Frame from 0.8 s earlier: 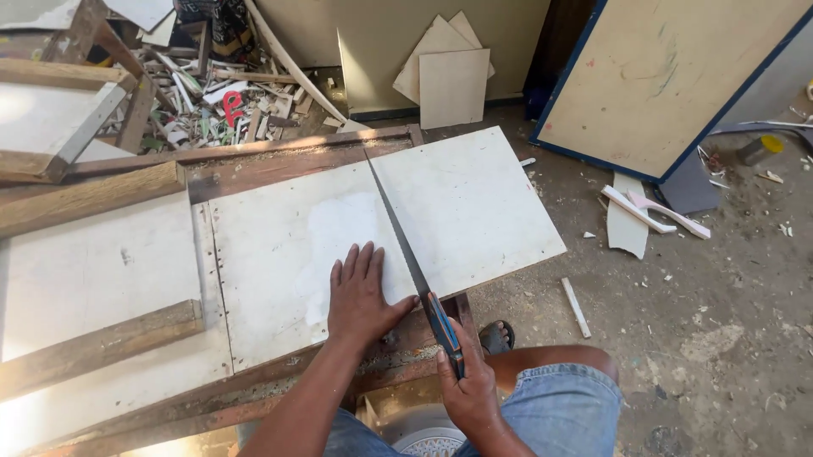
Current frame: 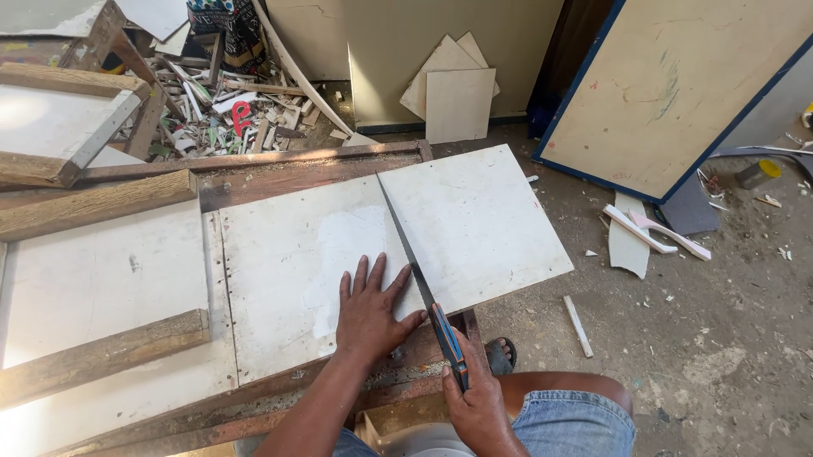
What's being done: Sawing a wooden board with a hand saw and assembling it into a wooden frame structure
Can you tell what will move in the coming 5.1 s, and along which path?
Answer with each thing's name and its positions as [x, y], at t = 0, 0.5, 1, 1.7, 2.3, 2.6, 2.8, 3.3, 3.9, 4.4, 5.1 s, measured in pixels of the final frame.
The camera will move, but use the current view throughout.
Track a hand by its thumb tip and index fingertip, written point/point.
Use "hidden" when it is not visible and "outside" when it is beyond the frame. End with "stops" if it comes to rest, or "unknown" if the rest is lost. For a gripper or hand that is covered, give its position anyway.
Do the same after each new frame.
hand saw with black and blue handle: [424, 291] [424, 288] [423, 290] [423, 290] [422, 289] [422, 290] [424, 288] [423, 288] [424, 284] [422, 285] [414, 268]
right hand: [445, 370]/[454, 328] [445, 369]/[454, 328] [445, 370]/[454, 329] [445, 370]/[454, 329] [444, 368]/[454, 328] [444, 368]/[453, 328] [443, 369]/[453, 327] [446, 370]/[455, 328] [448, 366]/[458, 326] [444, 368]/[453, 327] [435, 350]/[442, 307]

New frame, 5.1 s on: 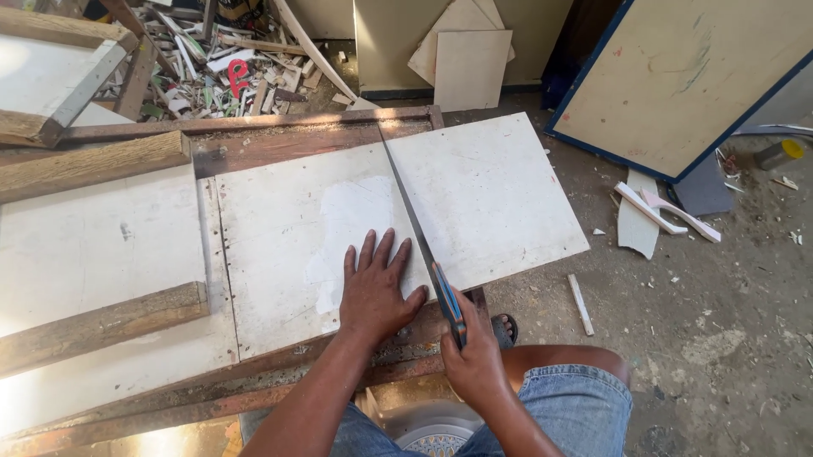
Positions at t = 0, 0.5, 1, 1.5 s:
hand saw with black and blue handle: [424, 246] [428, 263] [425, 251] [420, 239]
right hand: [443, 333]/[452, 288] [450, 343]/[456, 297] [442, 333]/[445, 286] [439, 317]/[441, 272]

